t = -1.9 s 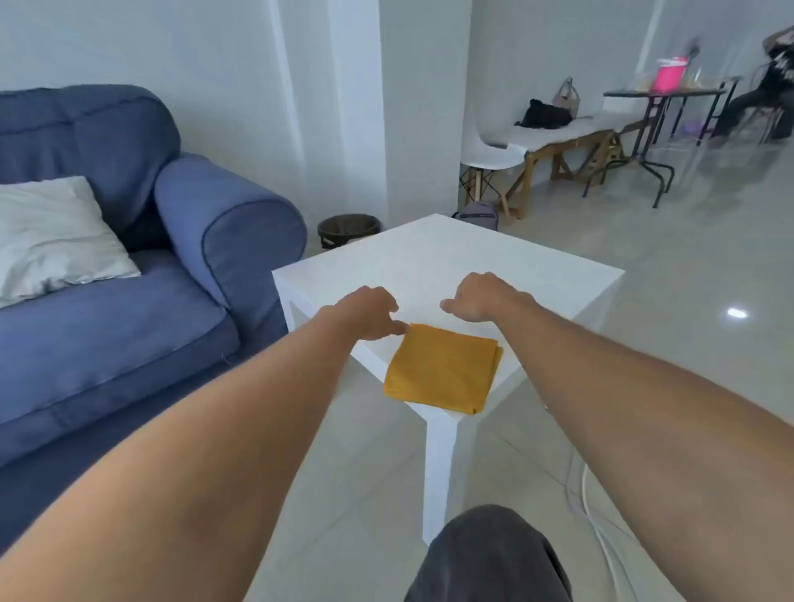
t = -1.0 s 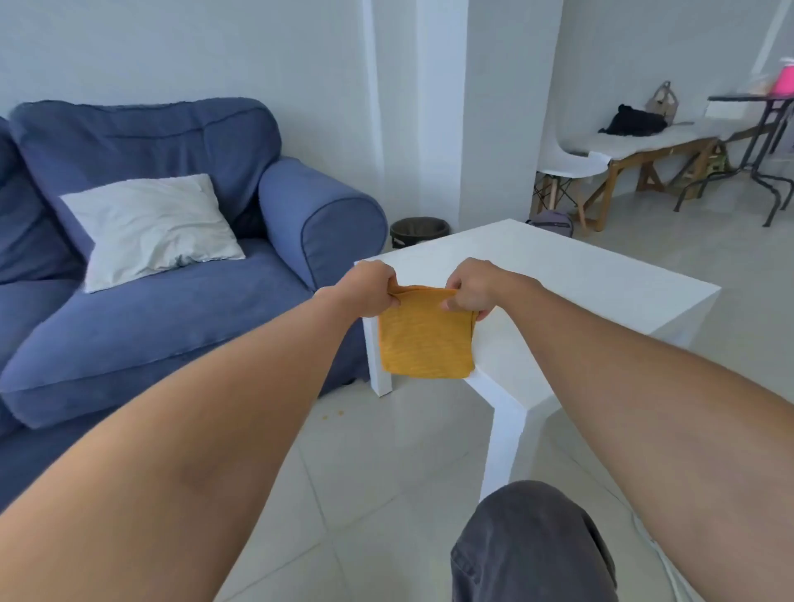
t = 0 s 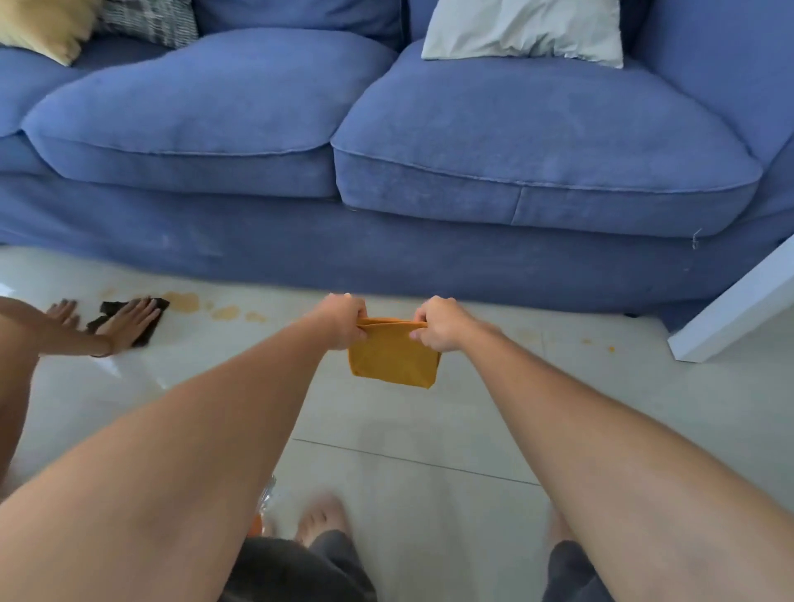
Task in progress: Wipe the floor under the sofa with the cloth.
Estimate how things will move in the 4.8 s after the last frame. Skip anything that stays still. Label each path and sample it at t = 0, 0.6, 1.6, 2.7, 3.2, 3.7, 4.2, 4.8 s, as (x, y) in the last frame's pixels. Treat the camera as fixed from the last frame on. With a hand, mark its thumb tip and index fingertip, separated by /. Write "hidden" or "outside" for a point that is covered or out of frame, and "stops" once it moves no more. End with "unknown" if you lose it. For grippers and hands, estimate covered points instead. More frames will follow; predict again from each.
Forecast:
folded yellow cloth: (395, 353) (348, 333) (366, 346) (380, 358) (397, 320) (426, 366) (444, 323) (426, 355)
left hand: (362, 328)/(359, 323) (327, 317)/(314, 298) (389, 355)/(383, 329) (402, 368)/(397, 340) (422, 324)/(413, 302) (449, 380)/(447, 351) (470, 329)/(461, 305) (451, 367)/(443, 341)
right hand: (411, 333)/(418, 339) (376, 324)/(381, 311) (432, 382)/(436, 363) (473, 385)/(484, 364) (472, 385)/(484, 365) (513, 395)/(525, 375) (514, 394)/(525, 375) (576, 405)/(589, 389)

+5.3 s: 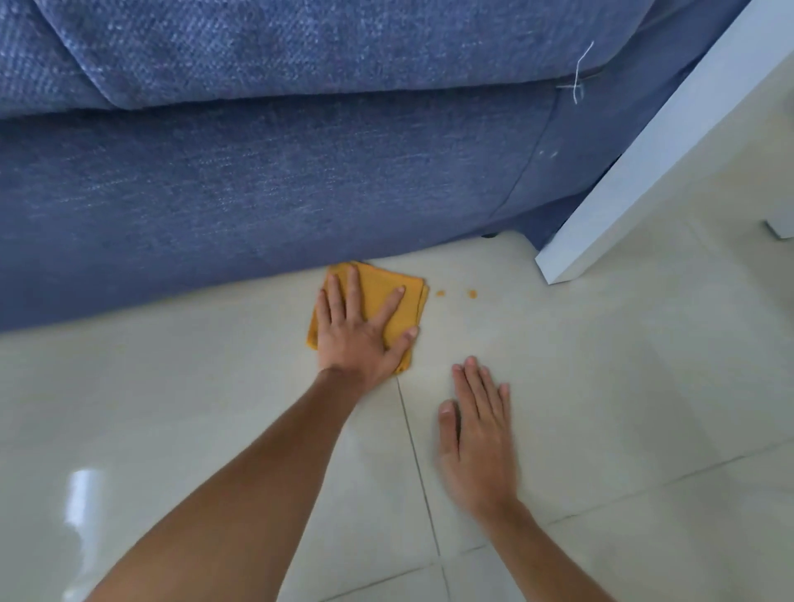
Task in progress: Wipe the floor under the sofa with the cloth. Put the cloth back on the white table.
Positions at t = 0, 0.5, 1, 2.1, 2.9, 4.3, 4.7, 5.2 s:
folded yellow cloth: (370, 315) (293, 361) (440, 286) (520, 362) (55, 454) (263, 457) (243, 434) hidden
left hand: (411, 328)/(395, 286) (332, 381)/(323, 329) (483, 298)/(465, 260) (554, 400)/(551, 350) (118, 449)/(85, 398) (219, 401)/(234, 395) (184, 402)/(218, 400) unknown
right hand: (455, 403)/(463, 368) (516, 400)/(528, 368) (527, 396)/(532, 367) (582, 374)/(588, 353) (257, 445)/(280, 398) (293, 405)/(289, 369) (336, 416)/(331, 402) unknown

